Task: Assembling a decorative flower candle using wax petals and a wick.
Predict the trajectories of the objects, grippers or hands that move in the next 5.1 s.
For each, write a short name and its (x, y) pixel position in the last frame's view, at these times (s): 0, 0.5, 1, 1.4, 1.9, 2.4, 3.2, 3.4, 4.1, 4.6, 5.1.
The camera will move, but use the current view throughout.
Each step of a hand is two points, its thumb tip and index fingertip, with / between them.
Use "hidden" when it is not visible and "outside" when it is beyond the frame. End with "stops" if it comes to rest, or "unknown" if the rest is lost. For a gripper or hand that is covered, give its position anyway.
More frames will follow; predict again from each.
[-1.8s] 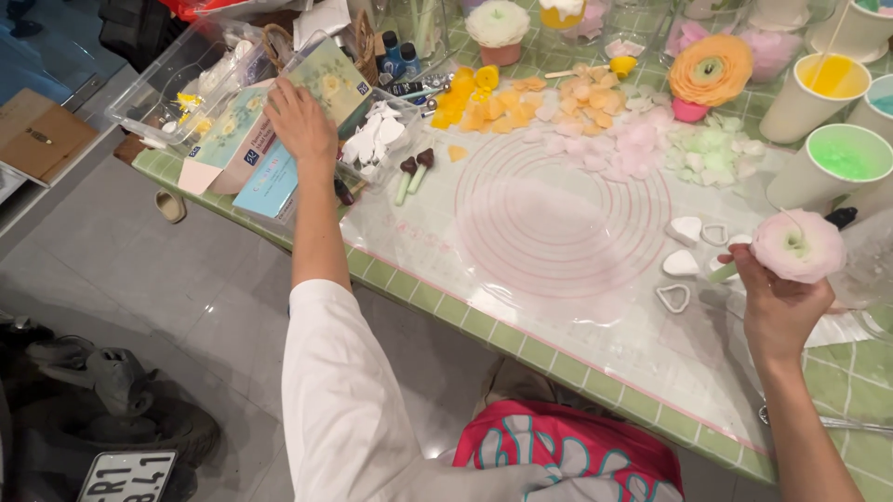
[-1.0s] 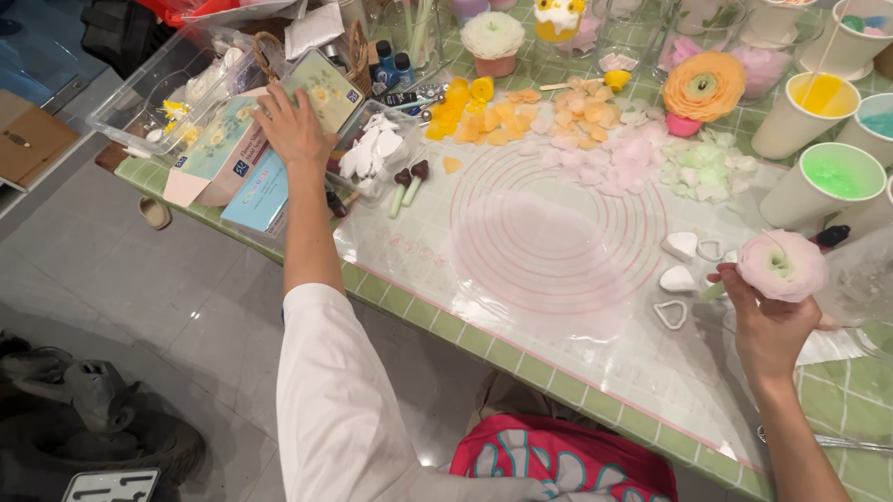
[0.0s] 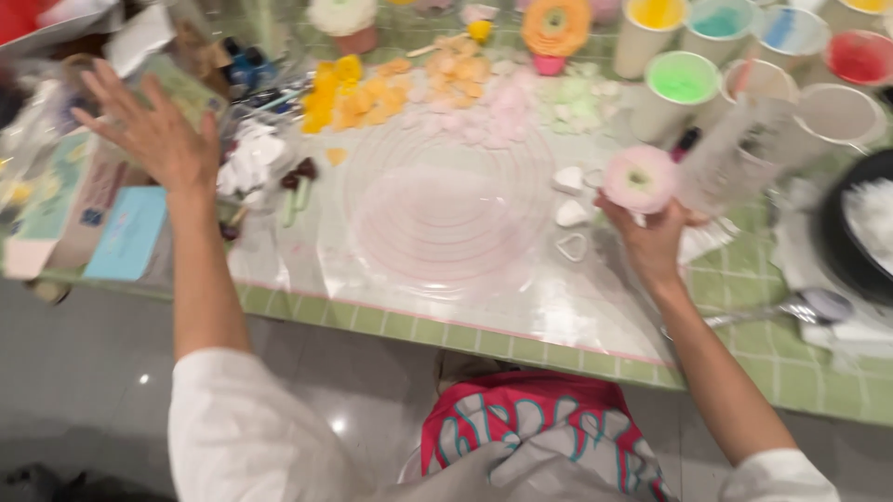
pink wax flower with green stem and wick: (640, 180) (629, 196) (615, 204) (613, 205) (606, 211) (613, 207) (602, 206) (608, 204) (583, 217) (614, 214) (623, 211)
left hand: (219, 125)/(160, 89) (585, 221)/(584, 179) (584, 191)/(593, 176) (577, 187)/(587, 178) (580, 184)/(590, 177) (586, 202)/(594, 171) (573, 193)/(579, 174) (571, 195)/(579, 173) (553, 212)/(560, 191) (593, 228)/(590, 185) (613, 236)/(605, 182)
right hand: (606, 202)/(617, 186) (599, 210)/(613, 186) (592, 216)/(609, 185) (591, 219)/(607, 188) (588, 224)/(602, 192) (591, 220)/(608, 188) (587, 229)/(600, 189) (587, 229)/(607, 185) (576, 238)/(593, 204) (594, 222)/(626, 189) (601, 216)/(629, 195)

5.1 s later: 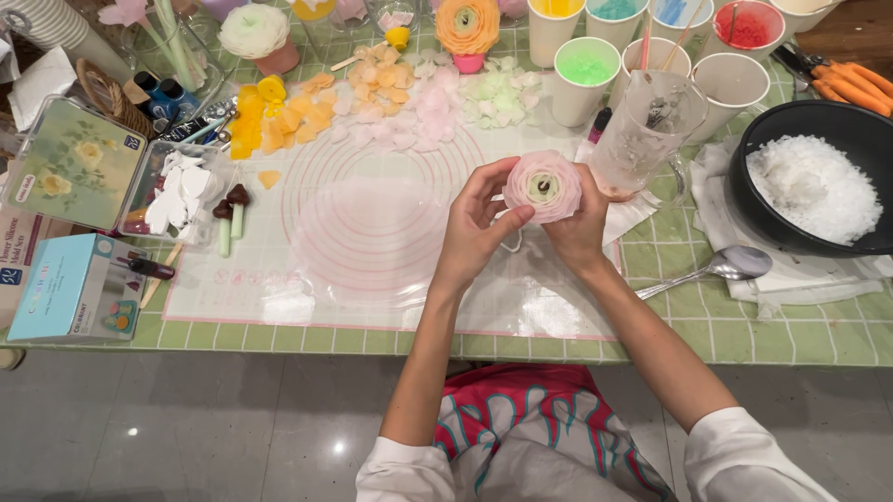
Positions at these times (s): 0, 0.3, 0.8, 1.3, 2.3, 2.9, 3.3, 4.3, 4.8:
pink wax flower with green stem and wick: (543, 187) (545, 185) (547, 183) (546, 186) (535, 175) (536, 182) (536, 181) (540, 177) (537, 166)
left hand: (534, 212)/(520, 161) (538, 212)/(522, 159) (546, 212)/(525, 156) (547, 211)/(528, 157) (504, 189)/(507, 150) (497, 180)/(511, 159) (494, 178)/(509, 160) (518, 169)/(512, 133) (517, 194)/(513, 158)
right hand: (526, 195)/(548, 171) (529, 192)/(552, 168) (532, 188)/(556, 165) (529, 192)/(559, 166) (521, 195)/(538, 161) (526, 194)/(544, 159) (527, 192)/(543, 157) (521, 196)/(532, 165) (519, 192)/(547, 137)

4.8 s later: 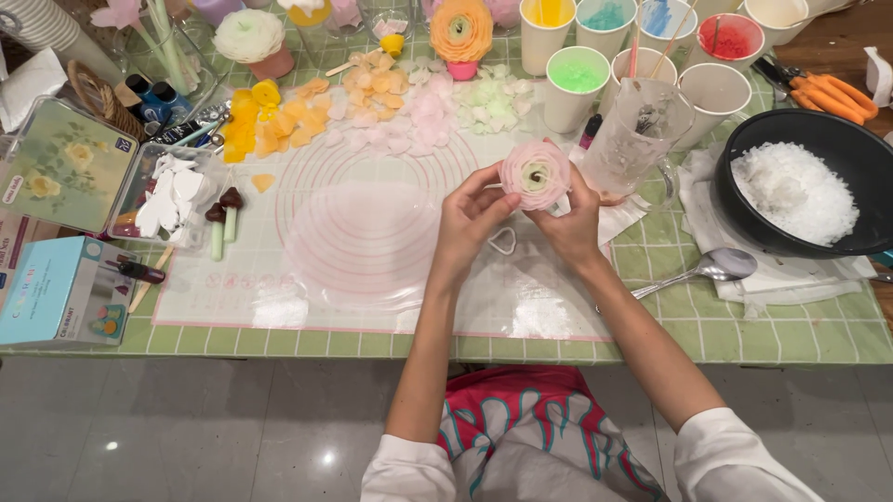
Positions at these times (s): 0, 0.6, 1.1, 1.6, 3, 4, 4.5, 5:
pink wax flower with green stem and wick: (536, 174) (534, 176) (536, 178) (528, 176) outside outside outside outside
tall clear plastic pitcher: (635, 137) (635, 137) (635, 137) (635, 137) (630, 117) outside outside outside
left hand: (516, 200)/(512, 166) (511, 207)/(507, 166) (511, 202)/(507, 171) (496, 185)/(505, 163) (618, 168)/(614, 163) outside outside outside
right hand: (517, 199)/(545, 146) (519, 199)/(543, 159) (516, 207)/(543, 166) (519, 199)/(546, 155) (840, 214)/(832, 210) outside outside outside

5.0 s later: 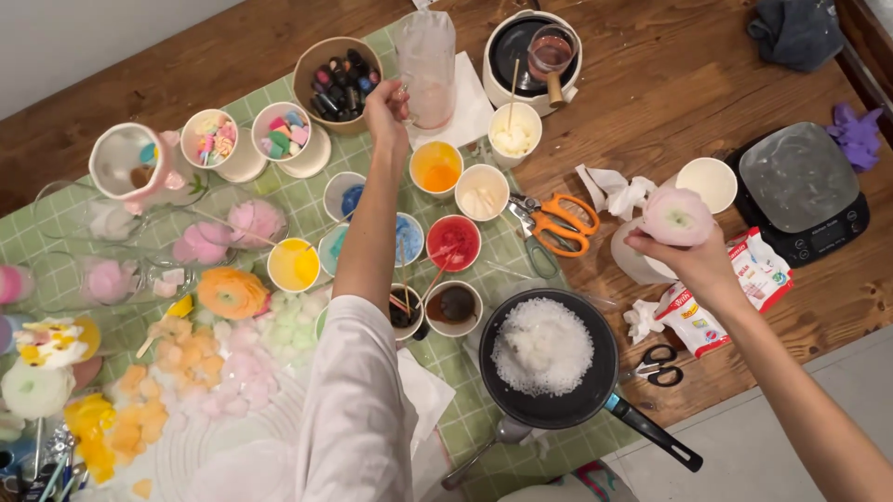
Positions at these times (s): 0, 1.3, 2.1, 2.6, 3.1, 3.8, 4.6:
pink wax flower with green stem and wick: (677, 218) (703, 224) (730, 294) (603, 440) (510, 469) (492, 420) (493, 447)
tall clear plastic pitcher: (426, 70) (430, 101) (430, 101) (430, 101) hidden hidden hidden
small glass cup with wooden handle: (551, 54) (540, 72) (584, 65) (522, 297) (437, 413) (436, 384) (464, 343)
left hand: (391, 81)/(397, 85) (558, 111)/(548, 121) (568, 119)/(565, 117) (475, 358)/(481, 345) (408, 459)/(414, 445) (415, 438)/(419, 424) (452, 435)/(432, 424)
right hand: (635, 244)/(641, 224) (657, 241)/(669, 225) (672, 308)/(684, 287) (551, 450)/(566, 424) (471, 476)/(481, 461) (464, 429)/(473, 416) (474, 460)/(482, 439)

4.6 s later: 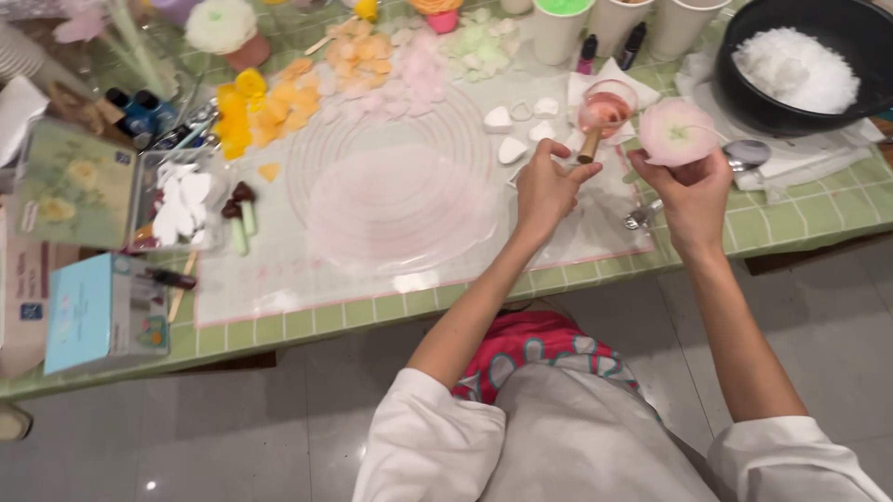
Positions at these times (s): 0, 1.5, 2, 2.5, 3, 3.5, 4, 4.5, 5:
pink wax flower with green stem and wick: (678, 132) (538, 155) (537, 154) (536, 165) (550, 117) (534, 81) (501, 64) (532, 94) (526, 103)
left hand: (594, 165)/(564, 158) (278, 254)/(276, 256) (283, 253)/(281, 253) (283, 251)/(282, 252) (430, 196)/(428, 192) (501, 102)/(482, 53) (477, 81)/(476, 45) (489, 104)/(495, 75) (507, 125)/(504, 88)
right hand: (638, 159)/(659, 129) (519, 182)/(534, 151) (518, 184)/(533, 150) (521, 186)/(544, 145) (523, 151)/(526, 116) (523, 117)/(552, 71) (534, 91)/(517, 54) (530, 130)/(528, 91) (524, 145)/(538, 95)

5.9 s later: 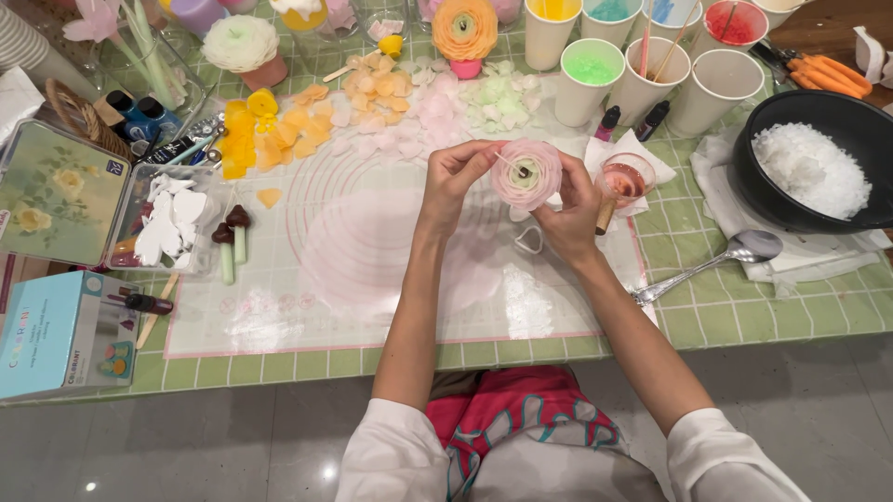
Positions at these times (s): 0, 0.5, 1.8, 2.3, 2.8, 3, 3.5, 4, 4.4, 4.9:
pink wax flower with green stem and wick: (526, 173) (520, 172) (529, 178) (559, 164) (564, 167) (575, 168) (576, 161) (578, 159) (540, 161) (734, 220)
pale pink wax petal: hidden hidden hidden hidden hidden hidden hidden (388, 142) (430, 113) hidden
left hand: (491, 152)/(508, 144) (488, 150)/(502, 142) (491, 151)/(500, 146) (502, 155)/(509, 142) (525, 167)/(534, 139) (481, 139)/(484, 112) (379, 120)/(376, 119) (385, 140)/(383, 135) (434, 108)/(434, 109) (595, 149)/(602, 151)
right hand: (518, 193)/(543, 150) (514, 194)/(550, 133) (509, 199)/(523, 157) (560, 196)/(528, 162) (577, 198)/(537, 171) (584, 202)/(543, 170) (580, 192)/(545, 159) (579, 185)/(547, 153) (539, 189)/(524, 159) (730, 258)/(694, 208)

